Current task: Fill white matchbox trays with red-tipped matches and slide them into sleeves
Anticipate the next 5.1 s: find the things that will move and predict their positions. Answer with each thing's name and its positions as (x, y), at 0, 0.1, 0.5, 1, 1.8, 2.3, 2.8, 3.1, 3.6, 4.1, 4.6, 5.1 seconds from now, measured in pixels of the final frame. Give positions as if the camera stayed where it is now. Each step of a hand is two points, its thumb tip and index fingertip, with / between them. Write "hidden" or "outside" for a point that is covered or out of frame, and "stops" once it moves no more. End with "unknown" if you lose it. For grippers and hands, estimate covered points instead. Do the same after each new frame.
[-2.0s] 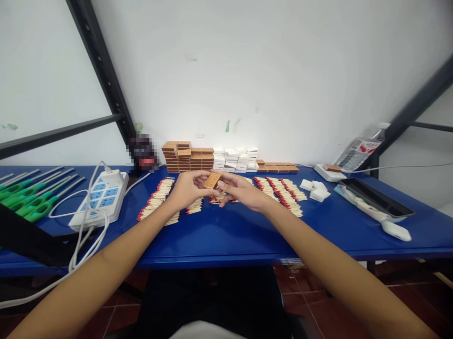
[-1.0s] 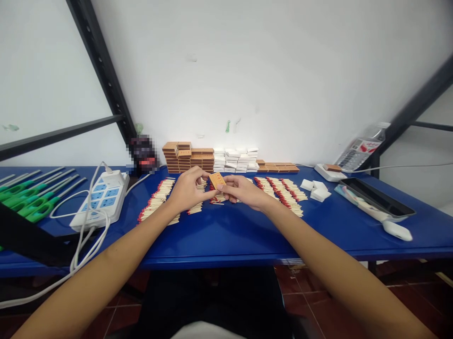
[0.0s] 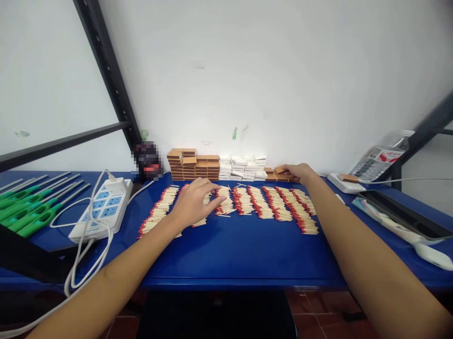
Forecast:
brown matchbox: (272, 176) (274, 175) (286, 171) (288, 171) (292, 173) stops
brown matchbox sleeve: (189, 160) (189, 160) (189, 160) (189, 160) (190, 157) (191, 157) (192, 156) (207, 191) (209, 245) (208, 253) (207, 260) (214, 259)
white matchbox tray: hidden hidden hidden hidden (260, 157) (259, 162) (246, 163) (260, 174) (230, 236) (231, 235) (231, 237) (245, 209)
left hand: (224, 197)/(221, 192) (224, 197)/(221, 193) (223, 195)/(219, 193) (218, 193)/(217, 193) (198, 166)/(197, 163) (192, 161)/(195, 156) (197, 157)/(202, 157) (209, 192)/(215, 188) (210, 249)/(213, 244) (222, 259)/(219, 248) (226, 265)/(222, 247) (234, 274)/(230, 248)

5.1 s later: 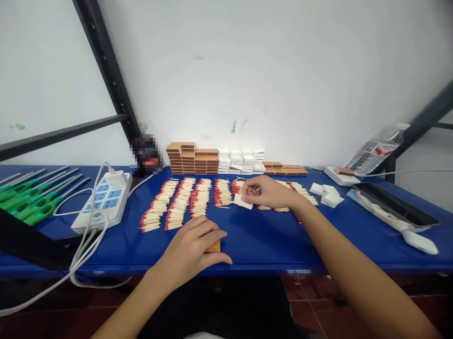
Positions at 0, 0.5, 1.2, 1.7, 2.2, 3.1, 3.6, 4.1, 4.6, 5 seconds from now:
brown matchbox sleeve: (213, 247) (216, 171) (223, 176) stops
white matchbox tray: (243, 201) (242, 220) (216, 232) (170, 251) (167, 251) (173, 245) (173, 250) (171, 249) (171, 252) (171, 253)
red-tipped match: hidden hidden hidden hidden (175, 229) (175, 243) (172, 250) hidden hidden hidden
red-tipped match: hidden hidden hidden hidden hidden hidden (176, 230) (171, 251) hidden hidden
left hand: (232, 260)/(228, 236) (230, 182)/(224, 174) (221, 244)/(215, 225) (173, 260)/(172, 240) (162, 258)/(161, 246) (171, 253)/(167, 240) (168, 262)/(167, 245) (164, 261)/(165, 245) (162, 266)/(164, 249) (162, 264)/(163, 249)
right hand: (242, 201)/(247, 200) (240, 220)/(243, 218) (217, 226)/(218, 226) (186, 229)/(187, 228) (180, 229)/(183, 229) (176, 241)/(179, 243) (184, 229)/(186, 230) (184, 229)/(189, 230) (184, 231)/(185, 231) (184, 230)/(186, 232)

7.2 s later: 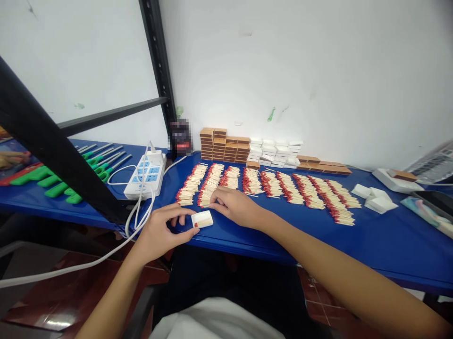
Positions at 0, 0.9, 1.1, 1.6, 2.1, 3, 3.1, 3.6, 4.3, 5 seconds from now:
red-tipped match: hidden (205, 208) (205, 206) (203, 218) hidden hidden hidden hidden hidden hidden
right hand: (211, 205)/(213, 207) (209, 207)/(210, 210) (210, 203)/(212, 207) (208, 216)/(210, 219) (209, 217)/(212, 217) (210, 208)/(208, 209) stops

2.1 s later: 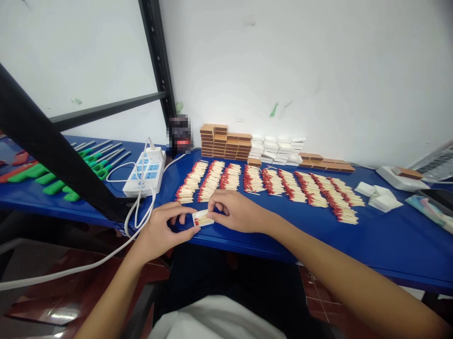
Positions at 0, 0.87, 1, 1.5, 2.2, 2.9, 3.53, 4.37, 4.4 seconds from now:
right hand: (209, 215)/(212, 215) (211, 206)/(208, 207) (213, 204)/(210, 206) (212, 204)/(211, 207) stops

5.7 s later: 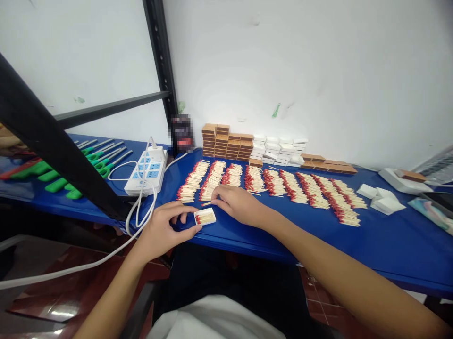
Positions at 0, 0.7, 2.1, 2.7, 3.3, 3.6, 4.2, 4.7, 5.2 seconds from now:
red-tipped match: hidden hidden hidden (206, 201) (206, 204) (204, 211) hidden hidden hidden
right hand: (213, 200)/(215, 204) (211, 202)/(208, 203) (211, 204)/(210, 206) (210, 203)/(209, 203) (211, 202)/(212, 203) (209, 209)/(211, 211) (210, 200)/(212, 201) stops

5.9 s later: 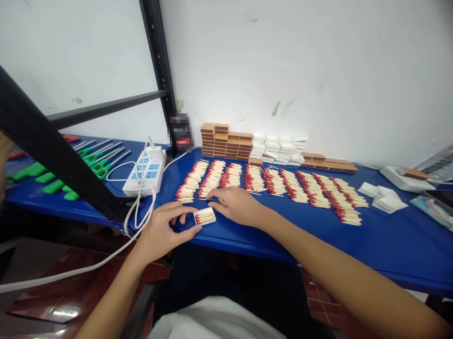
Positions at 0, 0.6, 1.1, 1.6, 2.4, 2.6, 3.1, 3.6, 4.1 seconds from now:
red-tipped match: hidden hidden hidden hidden (206, 199) (206, 200) (204, 212) hidden hidden
right hand: (211, 203)/(208, 199) (210, 203)/(209, 204) (211, 207)/(212, 209) (211, 199)/(211, 198) (212, 200)/(212, 202) (212, 200)/(213, 201) (210, 213)/(210, 213) (208, 213)/(213, 214) (205, 215)/(212, 216)

